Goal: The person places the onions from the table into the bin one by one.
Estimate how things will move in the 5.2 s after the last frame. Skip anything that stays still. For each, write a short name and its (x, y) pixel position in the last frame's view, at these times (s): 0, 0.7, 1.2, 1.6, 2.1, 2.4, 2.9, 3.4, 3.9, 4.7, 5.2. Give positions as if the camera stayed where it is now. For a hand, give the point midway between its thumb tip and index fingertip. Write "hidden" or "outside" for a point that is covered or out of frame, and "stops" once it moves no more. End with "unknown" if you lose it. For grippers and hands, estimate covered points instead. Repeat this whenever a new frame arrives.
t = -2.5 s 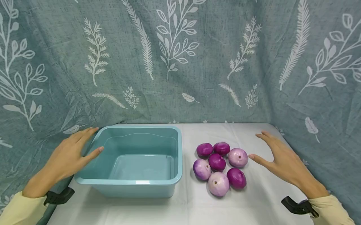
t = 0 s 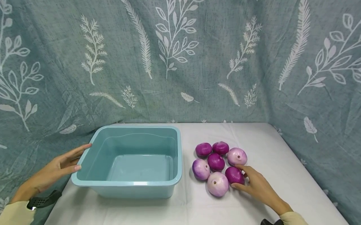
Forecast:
dark purple onion: (235, 176) (237, 169) (231, 160) (223, 155) (210, 151) (200, 149) (187, 148) (173, 153) (132, 174) stops
right hand: (236, 173) (239, 166) (233, 157) (225, 153) (212, 150) (203, 149) (190, 149) (176, 152) (177, 157) (225, 152) (239, 154)

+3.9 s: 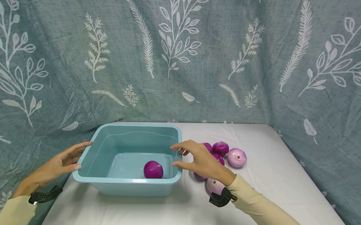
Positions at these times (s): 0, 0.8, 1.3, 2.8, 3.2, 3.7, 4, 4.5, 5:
pale pink onion: (237, 158) (237, 158) (236, 159) (240, 157) (240, 154) (236, 152) (233, 151) (226, 149) (217, 147)
right hand: (178, 156) (225, 152) (239, 154) (242, 154) (242, 151) (238, 148) (235, 147) (228, 146) (221, 144)

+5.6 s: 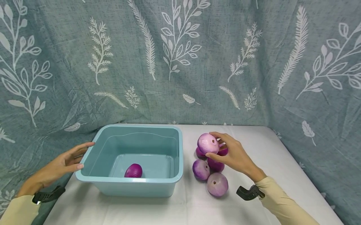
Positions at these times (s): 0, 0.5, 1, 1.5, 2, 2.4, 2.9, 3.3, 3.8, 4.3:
pale pink onion: (208, 144) (197, 143) (190, 142) (179, 148) (169, 173) stops
right hand: (211, 143) (201, 143) (192, 142) (183, 147) (181, 150) (192, 148) (215, 149) (224, 148) stops

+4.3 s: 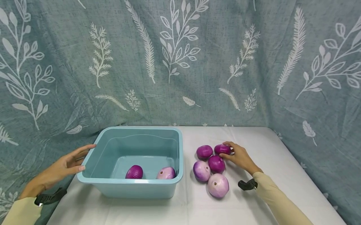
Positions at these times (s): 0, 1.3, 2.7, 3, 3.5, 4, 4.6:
dark purple onion: (222, 150) (228, 148) (213, 144) (208, 144) (199, 142) (193, 141) (181, 143)
right hand: (224, 148) (230, 146) (216, 144) (211, 143) (203, 143) (196, 142) (185, 144)

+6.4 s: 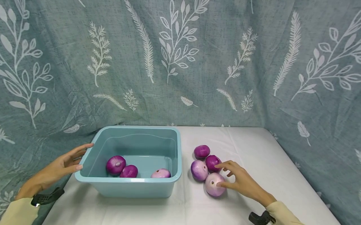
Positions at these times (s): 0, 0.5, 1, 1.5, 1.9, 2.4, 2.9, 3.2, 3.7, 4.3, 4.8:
large pale pink onion: (215, 184) (215, 185) (215, 185) (217, 181) (217, 176) (214, 168) (206, 161) (201, 157) (191, 150) (178, 146) (169, 150)
right hand: (219, 173) (218, 180) (218, 181) (220, 178) (220, 173) (218, 166) (210, 159) (206, 154) (197, 148) (185, 144) (179, 146)

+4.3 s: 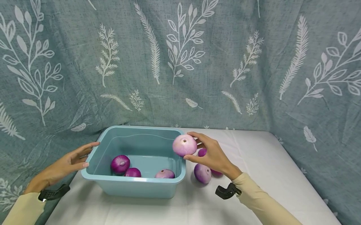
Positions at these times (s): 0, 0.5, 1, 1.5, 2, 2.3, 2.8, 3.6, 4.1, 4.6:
large pale pink onion: (184, 146) (176, 149) (165, 164) stops
dark purple onion: (217, 173) (217, 173) (217, 173) (217, 173) (217, 173) (222, 166) (221, 166) (225, 162) (223, 159) (220, 155)
right hand: (190, 145) (184, 147) (198, 149) (216, 157) (220, 162) (220, 164) (220, 164) (223, 160) (222, 157) (218, 153)

